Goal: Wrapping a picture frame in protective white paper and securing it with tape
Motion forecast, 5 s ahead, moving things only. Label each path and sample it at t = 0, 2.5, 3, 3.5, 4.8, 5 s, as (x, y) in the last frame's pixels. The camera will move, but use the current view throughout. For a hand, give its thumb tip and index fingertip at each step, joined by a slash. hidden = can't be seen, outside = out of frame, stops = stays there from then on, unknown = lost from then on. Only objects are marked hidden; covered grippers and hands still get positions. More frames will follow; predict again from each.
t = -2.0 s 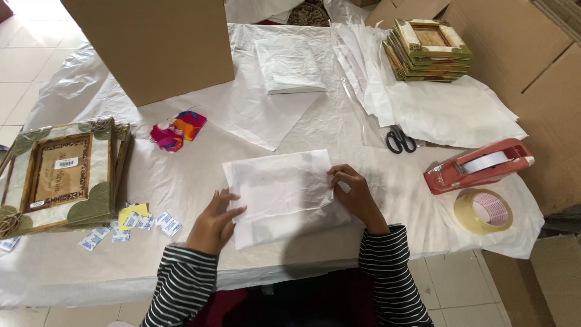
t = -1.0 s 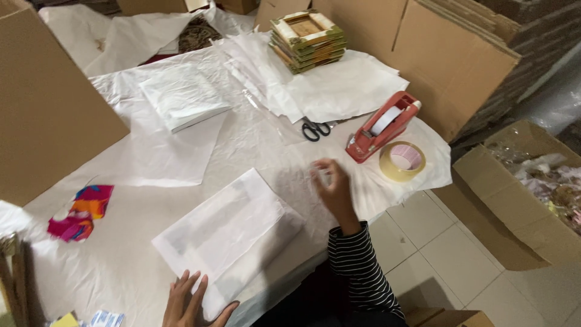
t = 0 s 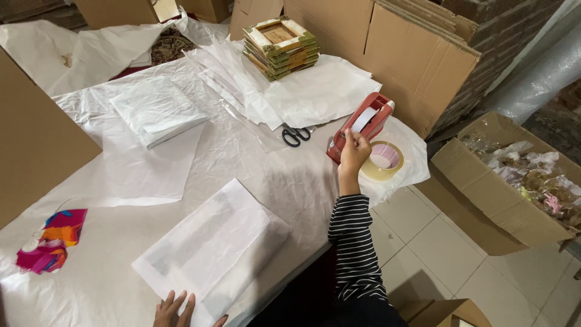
right hand: (349, 129)/(346, 131) (337, 141)/(335, 149) (342, 140)/(340, 143) (341, 140)/(332, 148) (342, 141)/(337, 154) (343, 141)/(335, 152)

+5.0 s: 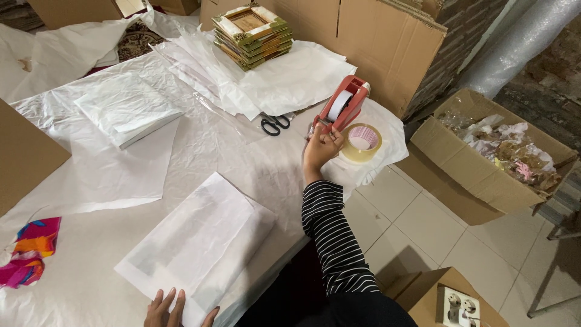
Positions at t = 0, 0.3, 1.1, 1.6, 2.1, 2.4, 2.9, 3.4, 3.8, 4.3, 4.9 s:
small strip of clear tape: hidden hidden hidden hidden hidden hidden (324, 129) (261, 162) (248, 176) (253, 181) (250, 185)
left hand: (218, 308)/(182, 294) (219, 308)/(182, 295) (219, 308)/(184, 295) (218, 309)/(182, 295) (217, 309)/(181, 295) (216, 309)/(180, 296) (218, 309)/(182, 296) (216, 310)/(183, 294) (215, 311)/(179, 298) (214, 307)/(180, 297) (207, 304)/(210, 273)
right hand: (319, 125)/(313, 137) (319, 125)/(315, 141) (321, 125)/(314, 134) (321, 125)/(314, 135) (321, 128)/(315, 142) (322, 127)/(317, 143) (319, 129)/(323, 128) (252, 177)/(258, 163) (242, 210)/(245, 183) (246, 208)/(250, 192) (248, 210)/(248, 194)

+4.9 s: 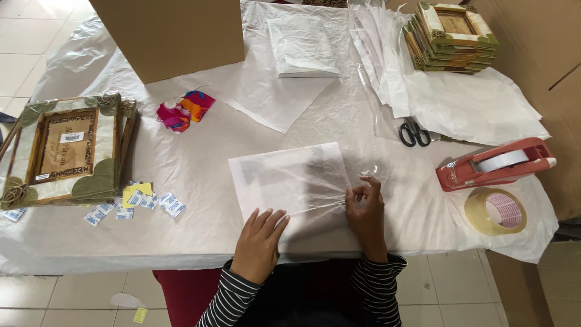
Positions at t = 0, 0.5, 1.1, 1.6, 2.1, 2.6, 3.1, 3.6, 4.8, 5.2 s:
picture frame wrapped in white paper: (292, 191) (293, 191) (291, 192) (292, 192) (292, 192) (290, 191) (292, 189) (293, 189) (326, 163) outside
small strip of clear tape: (367, 174) (336, 191) (301, 212) (299, 213) (298, 213) (302, 211) hidden hidden hidden hidden
left hand: (270, 237)/(288, 217) (287, 234)/(294, 214) (286, 233)/(293, 216) (288, 231)/(290, 218) (289, 237)/(295, 215) (288, 239)/(294, 215) (288, 239)/(295, 217) (287, 238)/(294, 218) (226, 227)/(219, 210) (248, 229)/(235, 213)
right hand: (349, 192)/(360, 179) (315, 201)/(318, 210) (303, 205)/(313, 213) (304, 207)/(314, 210) (304, 207)/(319, 208) (309, 205)/(331, 192) (302, 228)/(298, 212) (347, 208)/(356, 201) (402, 211)/(384, 172) (399, 39)/(405, 32)

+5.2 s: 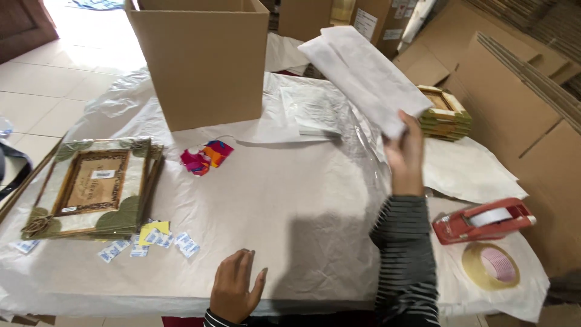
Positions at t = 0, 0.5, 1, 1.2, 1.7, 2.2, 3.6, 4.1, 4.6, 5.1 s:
picture frame wrapped in white paper: (365, 80) (319, 95) (316, 105) stops
pile of white wrapping paper sheets: (454, 163) (454, 163) (454, 163) (454, 163) (454, 163) (454, 163) (440, 153) (440, 153) (441, 153) (447, 152)
right hand: (398, 112)/(401, 107) (316, 114)/(329, 115) (303, 124)/(307, 126) (293, 134)/(295, 138) (286, 153)/(293, 146) (290, 178)/(286, 167) (411, 164)/(407, 167) (412, 163)/(408, 167) (411, 162)/(408, 165) (425, 164)/(423, 162)

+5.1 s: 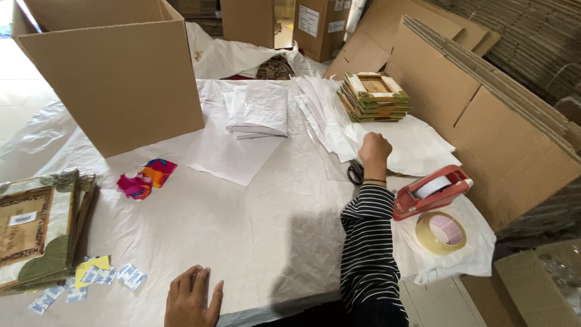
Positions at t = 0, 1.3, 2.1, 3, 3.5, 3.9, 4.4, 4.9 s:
pile of white wrapping paper sheets: (381, 134) (375, 132) (377, 128) (381, 129) (375, 132) (363, 137) (361, 129) (349, 129)
left hand: (220, 283)/(209, 271) (329, 125)/(321, 125) (326, 106)/(314, 114) (338, 118)/(321, 104) (332, 117)/(316, 102) (330, 120)/(314, 109) (327, 126)/(315, 121) (329, 127)/(317, 122)
right hand: (370, 148)/(368, 146) (334, 150)/(342, 132) (345, 127)/(343, 127) (342, 121)/(338, 127) (329, 124)/(329, 126) (342, 102)/(356, 98) (394, 83)/(383, 92) (377, 94)/(377, 111)

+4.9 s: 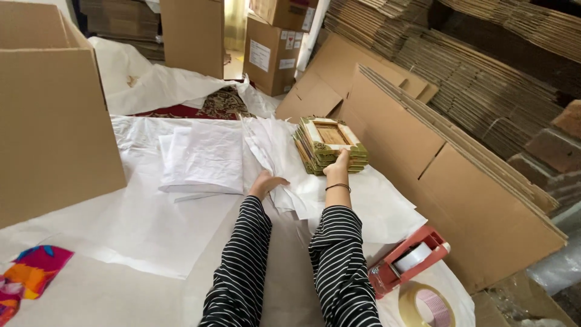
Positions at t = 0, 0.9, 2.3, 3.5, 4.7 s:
stack of green-cornered picture frames: (330, 145) (331, 144) (328, 142) (328, 139) (342, 114)
pile of white wrapping paper sheets: (316, 189) (311, 187) (305, 184) (305, 185) (279, 143)
left hand: (291, 183)/(277, 175) (288, 183)/(271, 174) (287, 182)/(271, 174) (288, 183)/(273, 176) (273, 136)/(247, 112)
right hand: (340, 146)/(340, 161) (326, 136)/(320, 147) (326, 134)/(327, 156) (330, 139)/(328, 156) (353, 127)/(342, 124)

